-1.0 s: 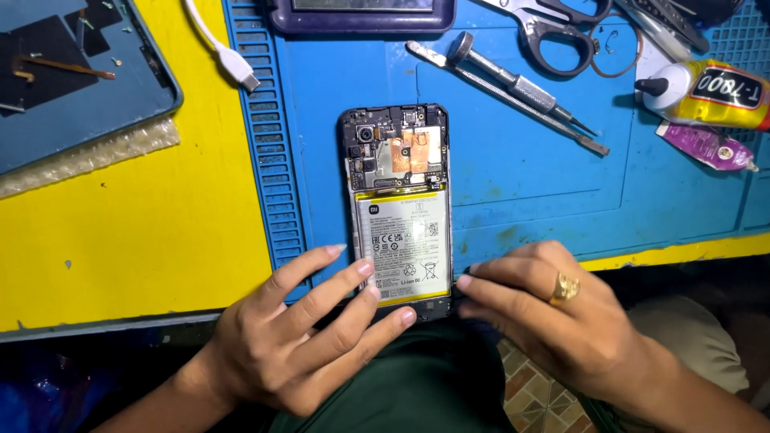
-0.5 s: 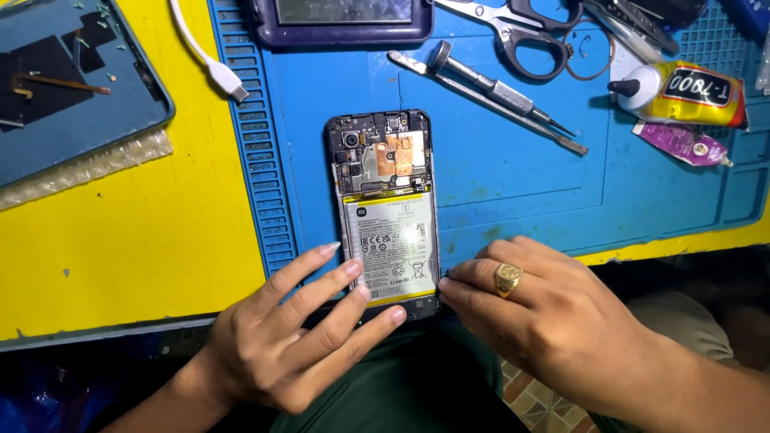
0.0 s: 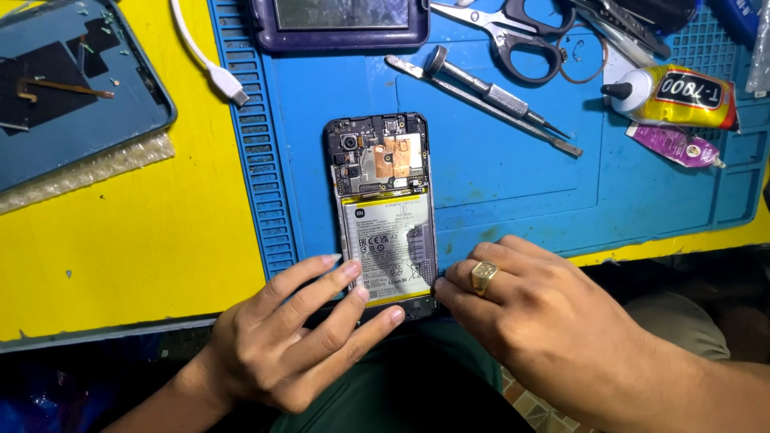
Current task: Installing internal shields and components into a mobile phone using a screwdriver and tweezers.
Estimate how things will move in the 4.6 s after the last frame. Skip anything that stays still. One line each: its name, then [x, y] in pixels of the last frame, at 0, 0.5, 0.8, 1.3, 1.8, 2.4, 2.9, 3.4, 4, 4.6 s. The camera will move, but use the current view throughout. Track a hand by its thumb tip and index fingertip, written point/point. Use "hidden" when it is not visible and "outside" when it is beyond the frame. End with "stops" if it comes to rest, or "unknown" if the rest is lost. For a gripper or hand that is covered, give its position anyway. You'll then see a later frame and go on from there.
silver precision screwdriver: [494, 95] [494, 95] [494, 95] [504, 97] [570, 308] [538, 319] [509, 321] [513, 328] [504, 320] [429, 348]
left hand: [371, 328]/[398, 312] [366, 333]/[388, 316] [381, 318]/[405, 299] [382, 309]/[407, 293] [376, 302]/[387, 293] [367, 304]/[387, 290] [343, 307]/[345, 294] [365, 314]/[364, 301] [361, 309]/[365, 298] [347, 306]/[359, 299]
right hand: [444, 307]/[439, 291] [485, 247]/[482, 229] [512, 106]/[518, 69] [500, 106]/[515, 79] [568, 313]/[611, 297] [512, 327]/[564, 313] [541, 346]/[517, 325] [530, 347]/[542, 319] [494, 345]/[519, 336] [447, 363]/[467, 351]

